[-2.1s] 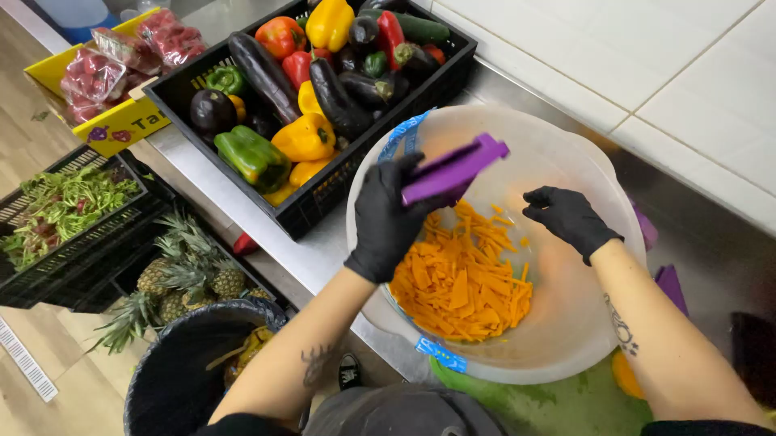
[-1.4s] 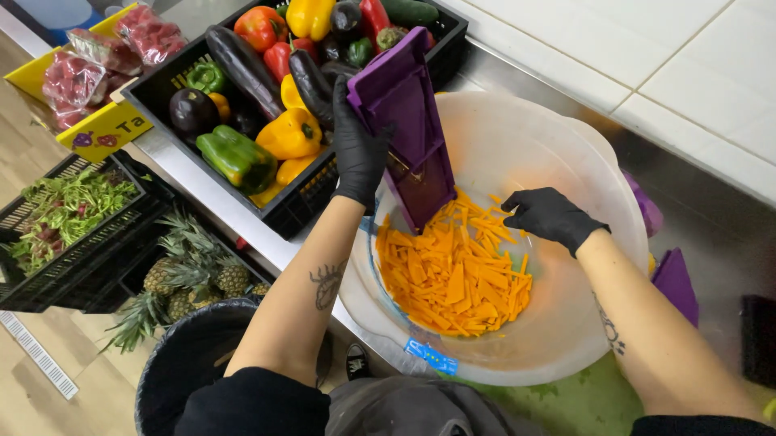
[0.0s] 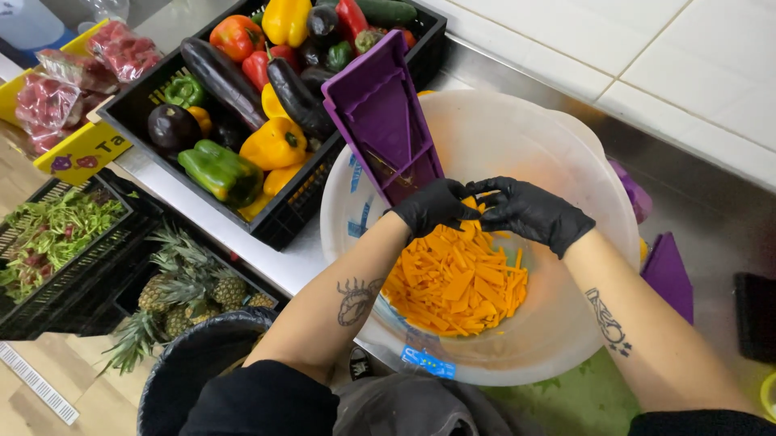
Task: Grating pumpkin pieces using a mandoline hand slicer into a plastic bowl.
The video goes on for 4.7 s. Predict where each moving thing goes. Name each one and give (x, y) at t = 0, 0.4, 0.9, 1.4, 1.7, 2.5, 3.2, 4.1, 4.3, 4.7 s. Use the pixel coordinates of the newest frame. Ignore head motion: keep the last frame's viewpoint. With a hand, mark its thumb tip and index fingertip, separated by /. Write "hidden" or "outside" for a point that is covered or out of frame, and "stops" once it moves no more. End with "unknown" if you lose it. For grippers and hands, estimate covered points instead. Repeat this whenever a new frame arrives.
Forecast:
orange pumpkin slice: (470, 201) (476, 195) (479, 184) (479, 186) (479, 184) (482, 180) (484, 180) hidden hidden hidden
left hand: (479, 212)/(477, 200) (480, 206)/(474, 197) (481, 188)/(476, 190) (485, 193)/(480, 180) (471, 180)/(474, 175) (473, 184)/(473, 177) (465, 177)/(466, 174) (461, 175)/(453, 172) (464, 180)/(455, 175) (474, 209)/(472, 201)
right hand: (487, 210)/(470, 189) (484, 218)/(475, 192) (487, 200)/(487, 186) (488, 197)/(485, 194) (487, 192)/(484, 185) (489, 191)/(482, 180) (480, 189)/(480, 177) (487, 269)/(481, 261) (488, 250)/(482, 242) (495, 202)/(491, 192)

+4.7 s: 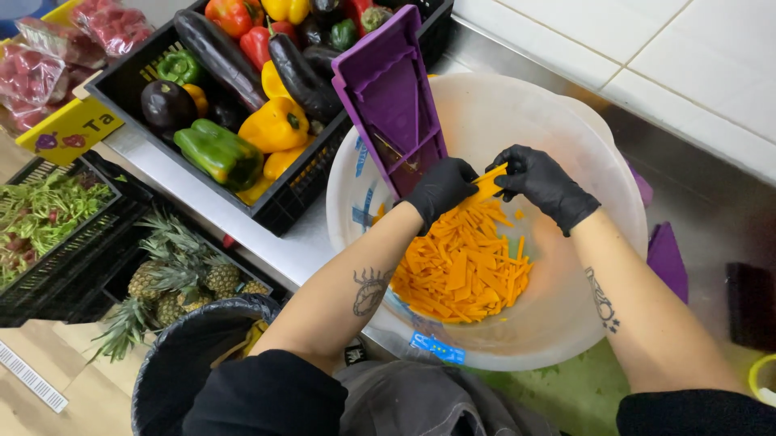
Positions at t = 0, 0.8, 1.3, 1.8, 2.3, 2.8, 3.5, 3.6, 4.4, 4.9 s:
orange pumpkin slice: (487, 184) (494, 175) (490, 171) (487, 170) (487, 169) (492, 162) (490, 160) (491, 157) (468, 145) hidden
left hand: (476, 191)/(473, 182) (486, 180)/(478, 178) (483, 155)/(485, 178) (484, 151)/(473, 172) (482, 157)/(485, 177) (491, 170)/(482, 177) (487, 161)/(485, 170) (489, 163)/(487, 169) (467, 171)/(459, 154) (462, 167)/(456, 152)
right hand: (499, 183)/(494, 172) (506, 177)/(506, 153) (511, 173)/(512, 145) (506, 171)/(509, 147) (509, 168)/(512, 142) (509, 170)/(511, 147) (510, 163)/(510, 140) (510, 163)/(509, 141) (492, 207)/(485, 178) (460, 268)/(444, 266)

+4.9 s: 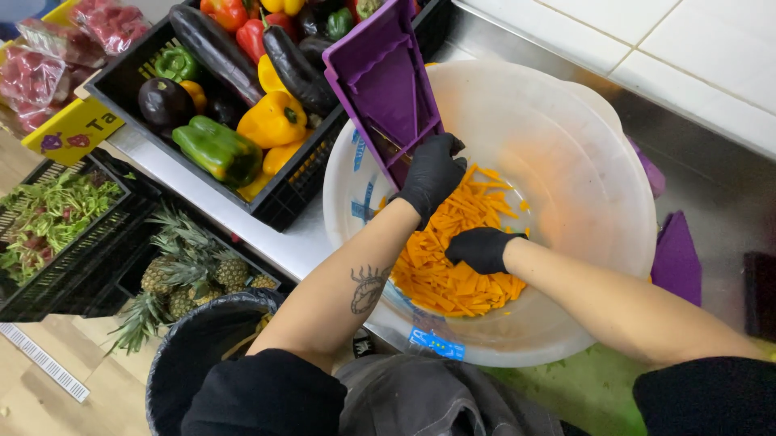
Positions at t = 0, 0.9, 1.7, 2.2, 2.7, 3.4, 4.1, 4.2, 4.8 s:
orange pumpkin slice: hidden (481, 162) (464, 158) (476, 157) (482, 164) (490, 167) hidden hidden hidden
left hand: (464, 160)/(458, 145) (476, 171)/(469, 166) (465, 160)/(456, 160) (474, 160)/(471, 157) (479, 168)/(477, 163) (476, 177)/(462, 179) (468, 163)/(462, 159) (468, 162)/(461, 156) (470, 168)/(464, 165)
right hand: (465, 263)/(448, 261) (476, 180)/(495, 178) (487, 160)/(478, 173) (481, 175)/(478, 154) (480, 181)/(483, 168) (488, 175)/(500, 151) (473, 248)/(469, 237) (468, 226)/(465, 207) (477, 176)/(478, 176)

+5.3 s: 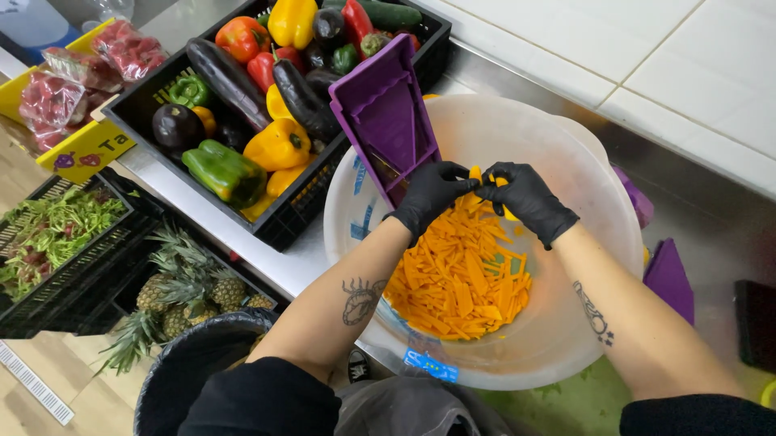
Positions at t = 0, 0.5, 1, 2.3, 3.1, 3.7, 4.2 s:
orange pumpkin slice: (495, 188) (483, 185) (498, 187) (491, 210) (478, 186) (481, 183) (489, 181)
left hand: (474, 183)/(467, 179) (467, 188)/(451, 188) (472, 181)/(454, 187) (472, 193)/(467, 205) (463, 174)/(467, 184) (462, 171)/(471, 180) (473, 173)/(469, 183)
right hand: (480, 190)/(485, 188) (469, 193)/(478, 190) (483, 189)/(484, 187) (493, 186)/(480, 184) (474, 199)/(478, 176) (476, 196)/(478, 172) (477, 188)/(480, 170)

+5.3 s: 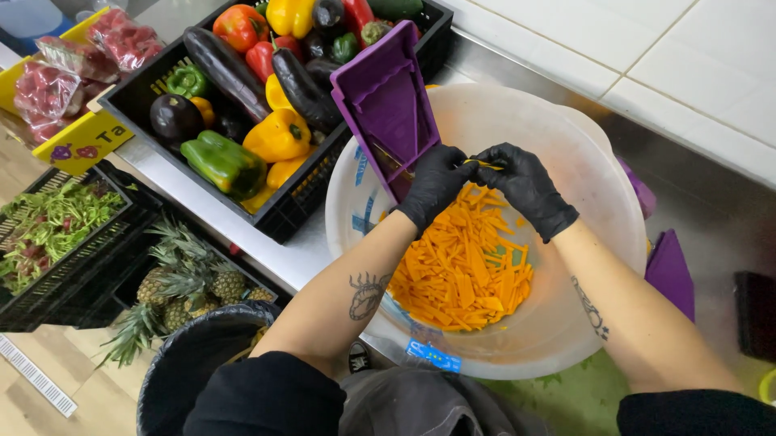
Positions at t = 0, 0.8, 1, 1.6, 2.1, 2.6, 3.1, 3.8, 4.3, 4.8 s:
left hand: (472, 162)/(466, 166) (466, 170)/(454, 172) (466, 171)/(453, 169) (483, 184)/(478, 185) (481, 176)/(473, 174) (477, 176)/(469, 170) (475, 178)/(465, 172) (474, 175)/(468, 172) (475, 182)/(465, 177) (475, 183)/(460, 173)
right hand: (479, 180)/(477, 161) (478, 259)/(488, 246) (479, 276)/(482, 256) (491, 176)/(489, 169) (489, 171)/(489, 161) (489, 171)/(487, 166) (486, 170)/(486, 166) (491, 165)/(485, 151) (493, 167)/(496, 173) (497, 217)/(507, 215)

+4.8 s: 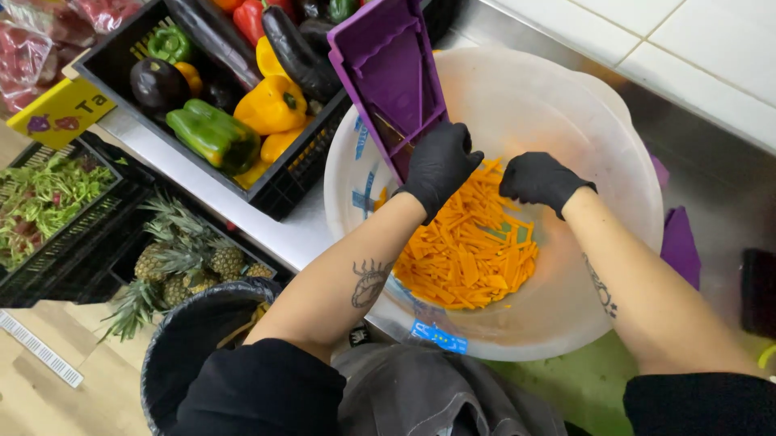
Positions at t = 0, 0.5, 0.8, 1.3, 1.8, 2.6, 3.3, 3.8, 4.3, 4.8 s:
left hand: (481, 158)/(465, 147) (479, 155)/(466, 147) (477, 152)/(462, 142) (476, 149)/(474, 144) (471, 138)/(474, 133) (470, 150)/(469, 139) (471, 154)/(471, 144) (479, 158)/(470, 157) (477, 155)/(462, 148) (478, 155)/(464, 151)
right hand: (502, 194)/(512, 191) (463, 273)/(460, 254) (466, 202)/(468, 197) (490, 155)/(485, 145) (485, 147)/(482, 139) (481, 152)/(479, 146) (487, 165)/(484, 158) (513, 217)/(508, 203) (519, 273)/(515, 266) (499, 211)/(491, 207)

